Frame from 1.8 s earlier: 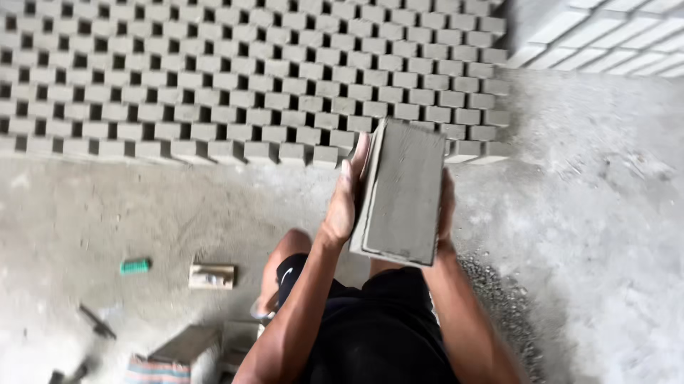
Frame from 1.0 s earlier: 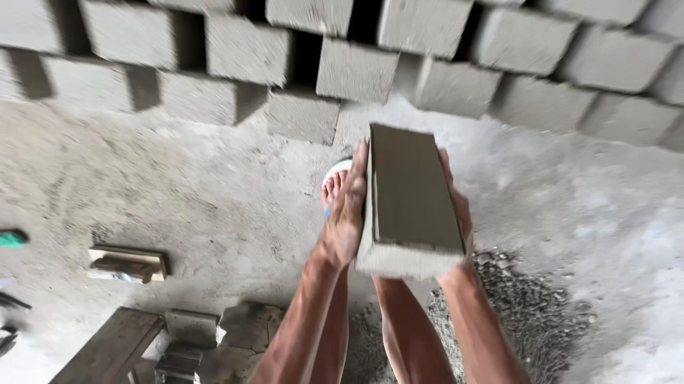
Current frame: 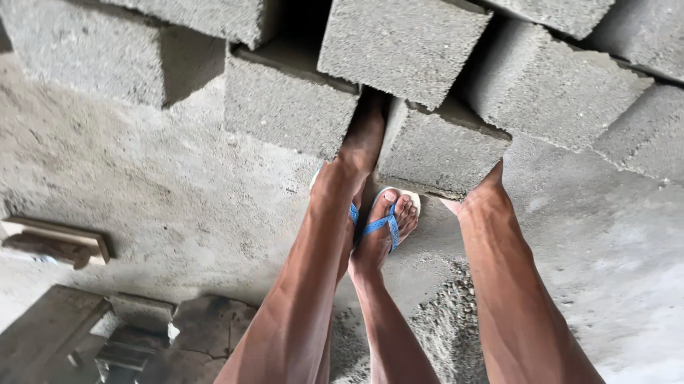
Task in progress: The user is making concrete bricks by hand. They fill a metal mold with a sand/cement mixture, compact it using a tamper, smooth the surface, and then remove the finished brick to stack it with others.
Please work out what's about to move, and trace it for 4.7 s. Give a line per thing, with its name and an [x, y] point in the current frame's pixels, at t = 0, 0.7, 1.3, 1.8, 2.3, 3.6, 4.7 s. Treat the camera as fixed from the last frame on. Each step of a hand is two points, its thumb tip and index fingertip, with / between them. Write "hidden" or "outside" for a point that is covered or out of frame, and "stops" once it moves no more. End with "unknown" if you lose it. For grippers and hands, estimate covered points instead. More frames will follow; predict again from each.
gray concrete brick: [444, 149] [478, 213] hidden hidden hidden hidden hidden
metal brick mold with handles: [130, 355] [130, 355] [130, 355] [130, 355] [130, 355] [130, 355] [147, 353]
left hand: [375, 94]/[394, 92] outside/[357, 362] unknown
right hand: [477, 128]/[444, 118] outside unknown

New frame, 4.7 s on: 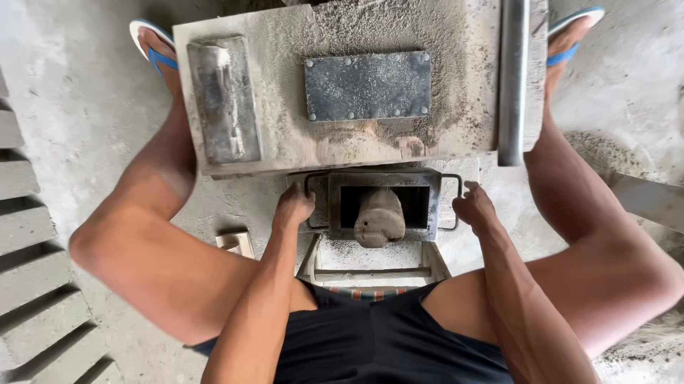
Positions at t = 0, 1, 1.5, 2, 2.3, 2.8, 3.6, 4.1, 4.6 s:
metal brick mold with handles: [383, 205] [373, 92] [374, 77] stops
metal hand scraper: outside outside outside outside outside outside outside outside [393, 50]
left hand: [311, 196]/[307, 194] [232, 78]/[245, 90] outside outside outside outside outside outside outside
right hand: [460, 211]/[463, 188] [507, 51]/[490, 68] outside outside outside outside outside outside [450, 18]/[426, 10]

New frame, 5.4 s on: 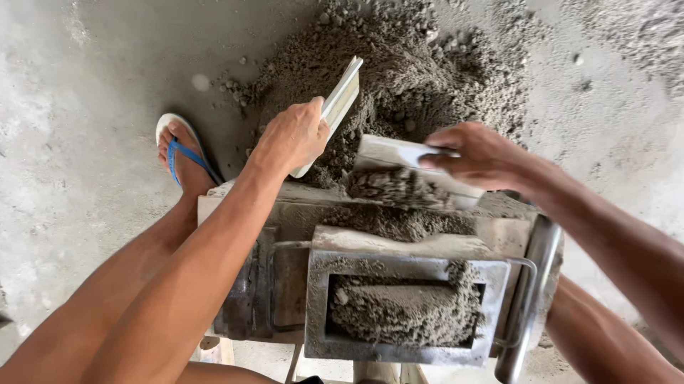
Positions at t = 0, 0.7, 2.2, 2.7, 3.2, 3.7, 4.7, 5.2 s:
metal brick mold with handles: [404, 304] [404, 304] [404, 304] [404, 304] [404, 304] [404, 304] [404, 304] [401, 284]
metal hand scraper: [331, 112] [312, 137] [449, 356] [368, 289] [379, 336] [253, 290] [381, 133] [381, 133]
metal hand scraper: [417, 173] [418, 199] outside [422, 371] outside [627, 373] [457, 127] [457, 127]
left hand: [321, 133]/[320, 116] [300, 163]/[295, 134] [397, 369]/[425, 350] [347, 358]/[340, 321] outside/[350, 349] [249, 355]/[248, 315] [367, 135]/[354, 142] [282, 279]/[291, 264]
right hand: [428, 168]/[435, 178] [430, 203]/[422, 189] outside outside/[452, 368] outside outside [505, 169]/[511, 163] [548, 325]/[532, 303]

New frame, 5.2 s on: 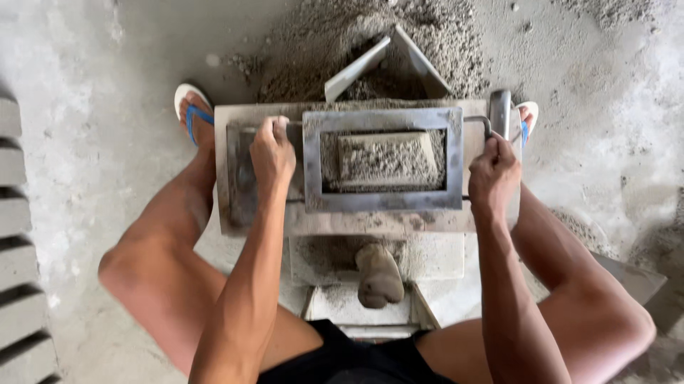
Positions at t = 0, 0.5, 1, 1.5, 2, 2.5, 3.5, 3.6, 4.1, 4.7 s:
metal brick mold with handles: [383, 159] [378, 176] stops
wooden tamper block with handle: hidden hidden [200, 329] [146, 308] [332, 188] [403, 174] [377, 176] stops
steel pipe: [499, 133] [499, 133] [499, 133] [499, 133] [499, 133] [502, 172] [453, 248] [520, 214] [533, 197] [406, 243]
left hand: [281, 131]/[288, 132] [175, 145]/[180, 143] [202, 299]/[188, 298] [135, 321]/[120, 305] [369, 222]/[336, 178] [461, 207]/[434, 162] [341, 233]/[340, 161] stops
right hand: [499, 151]/[488, 145] [400, 125]/[387, 122] [145, 309]/[165, 307] [64, 295]/[79, 304] [506, 168]/[513, 145] [488, 159]/[516, 156] [440, 229]/[424, 246] [511, 261]/[482, 236] [495, 239]/[454, 211] [411, 236]/[404, 240]

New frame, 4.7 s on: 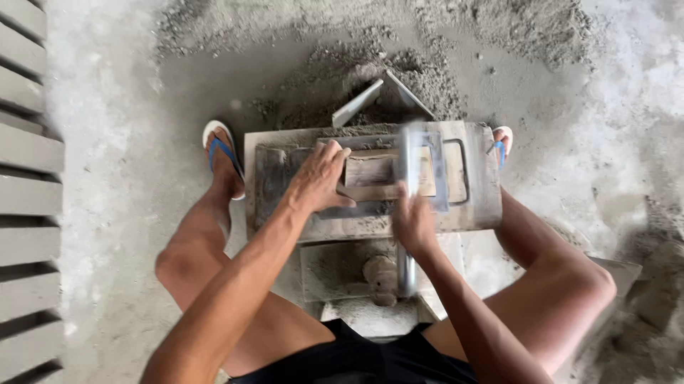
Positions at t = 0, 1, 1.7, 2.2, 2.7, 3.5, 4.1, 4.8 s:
wooden tamper block with handle: [382, 173] [383, 179] [262, 162] [213, 321] [229, 308] [266, 278] stops
steel pipe: [409, 208] [455, 200] stops
flat metal smoothing plate: [616, 279] [616, 279] [616, 279] [616, 279] [616, 279] [616, 279] [636, 286] [543, 295]
left hand: [355, 216]/[349, 160] [413, 196]/[398, 164] [287, 185]/[260, 155] [221, 328]/[195, 318] [223, 181]/[211, 159] [394, 209]/[374, 176] outside/[648, 227] [674, 264]/[636, 256]
right hand: [413, 187]/[408, 199] [490, 202]/[479, 211] [291, 176]/[264, 152] [201, 312]/[196, 308] [249, 218]/[241, 203] [372, 152]/[383, 122] [618, 268]/[618, 272] [535, 284]/[529, 285]

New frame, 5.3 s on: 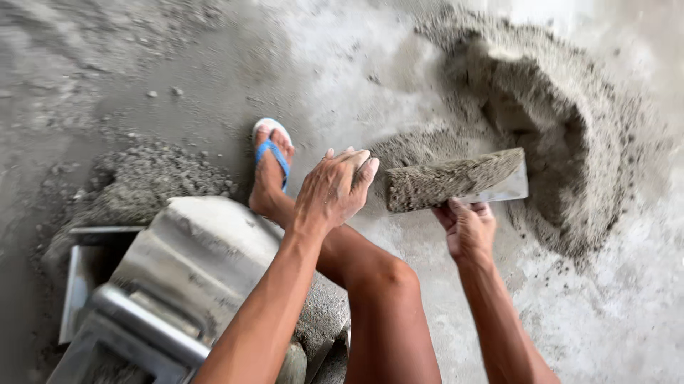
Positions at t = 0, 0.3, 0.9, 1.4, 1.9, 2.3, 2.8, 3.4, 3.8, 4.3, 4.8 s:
flat metal smoothing plate: [456, 181] [333, 205] outside outside outside outside outside outside outside [69, 375] outside
left hand: [380, 171]/[370, 162] [161, 297]/[175, 259] outside outside outside outside outside outside outside outside outside
right hand: [451, 202]/[463, 201] [346, 246]/[359, 247] outside outside outside/[60, 377] outside/[45, 347] outside outside outside [99, 359]/[121, 338] outside/[137, 378]

